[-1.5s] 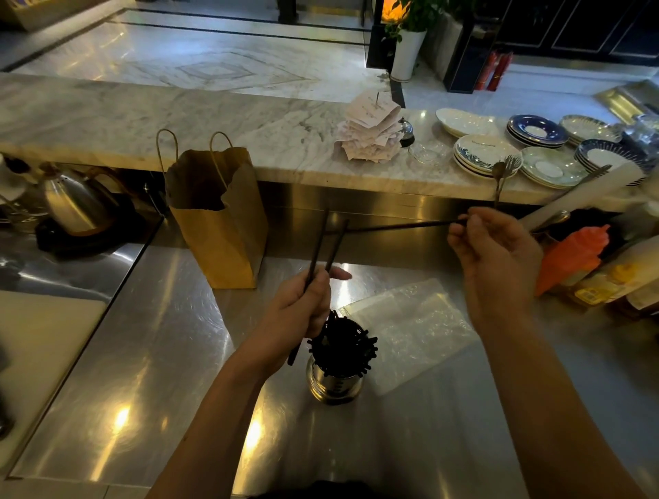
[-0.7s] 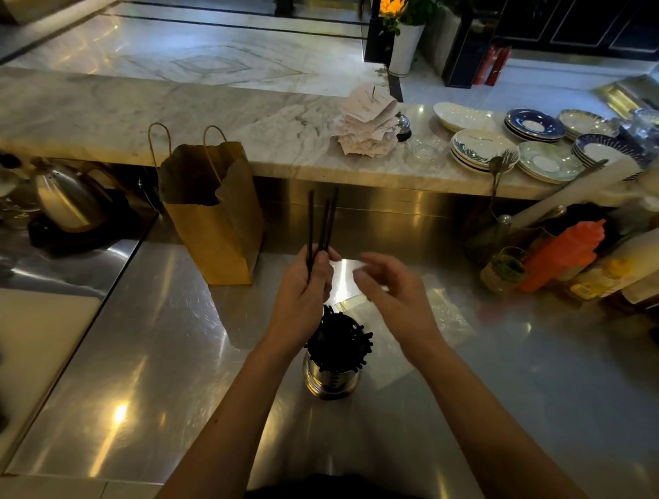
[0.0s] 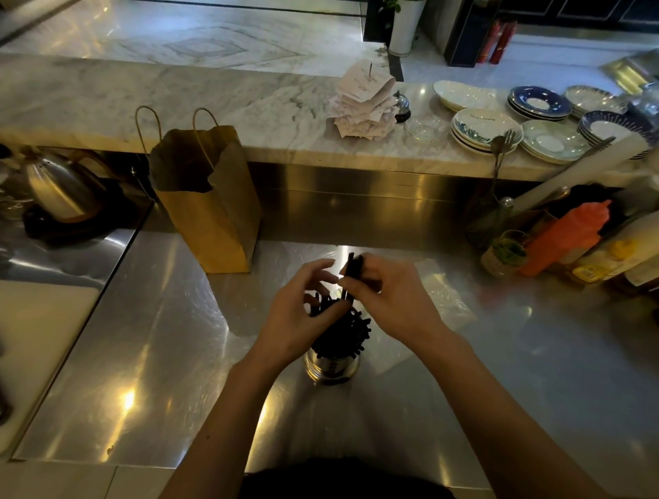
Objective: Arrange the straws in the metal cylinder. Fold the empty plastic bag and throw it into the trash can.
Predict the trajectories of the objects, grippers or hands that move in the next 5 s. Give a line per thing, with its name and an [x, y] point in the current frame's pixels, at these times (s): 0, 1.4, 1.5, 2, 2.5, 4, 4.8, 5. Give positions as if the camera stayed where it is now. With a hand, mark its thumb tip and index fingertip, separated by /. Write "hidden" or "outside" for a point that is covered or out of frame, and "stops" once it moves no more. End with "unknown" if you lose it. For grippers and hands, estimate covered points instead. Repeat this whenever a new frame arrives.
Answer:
clear plastic bag: [422, 314] [422, 314] [422, 314] [422, 314] [423, 315] [445, 284] [546, 363] [607, 366]
left hand: [345, 298]/[337, 262] [440, 279]/[434, 256] [450, 280]/[438, 257] [413, 293]/[400, 268] [416, 318]/[398, 291] [376, 270]/[392, 252] [478, 253]/[479, 213] [608, 317]/[609, 300]
right hand: [342, 279]/[339, 275] [430, 287]/[440, 269] [434, 293]/[445, 275] [463, 330]/[476, 325] [453, 335]/[455, 334] [509, 284]/[494, 257] [647, 259]/outside outside

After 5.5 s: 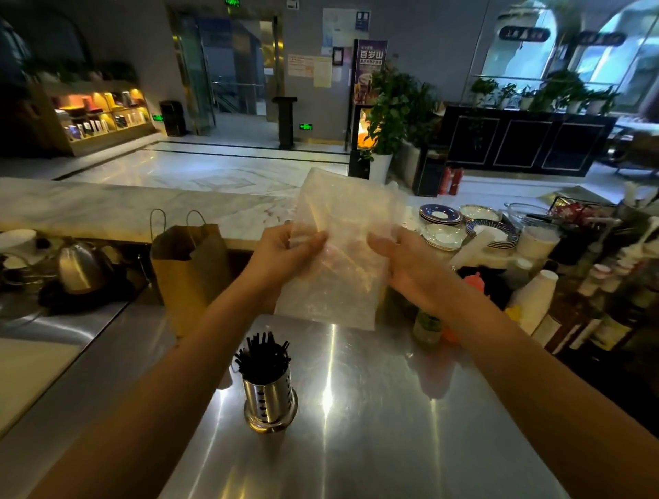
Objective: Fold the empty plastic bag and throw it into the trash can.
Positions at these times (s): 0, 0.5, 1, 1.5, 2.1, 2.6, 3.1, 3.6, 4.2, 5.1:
clear plastic bag: [340, 250] [345, 250] [355, 244] [356, 253] [350, 250] [350, 212] [353, 212] [349, 225] [209, 248] outside
left hand: [323, 234]/[325, 241] [317, 245]/[329, 236] [309, 235]/[329, 232] [330, 208]/[332, 210] [352, 217]/[346, 219] [342, 182]/[323, 183] [344, 187]/[325, 181] [351, 196]/[333, 192] [163, 222]/[174, 223] outside
right hand: [368, 238]/[360, 231] [377, 248]/[369, 231] [391, 232]/[376, 210] [393, 219]/[375, 221] [359, 199]/[360, 194] [379, 179]/[391, 175] [369, 174]/[394, 168] [366, 189]/[384, 189] [215, 205]/[231, 203] outside

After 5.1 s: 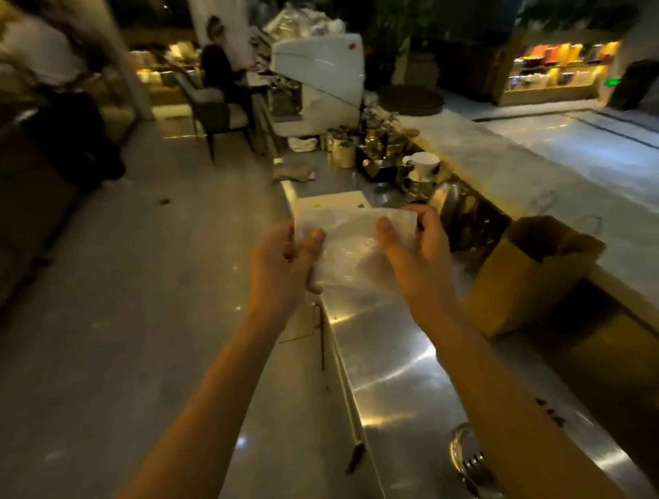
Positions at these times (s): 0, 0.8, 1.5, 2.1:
clear plastic bag: [352, 249] outside outside outside
right hand: [373, 223]/[385, 212] outside outside outside

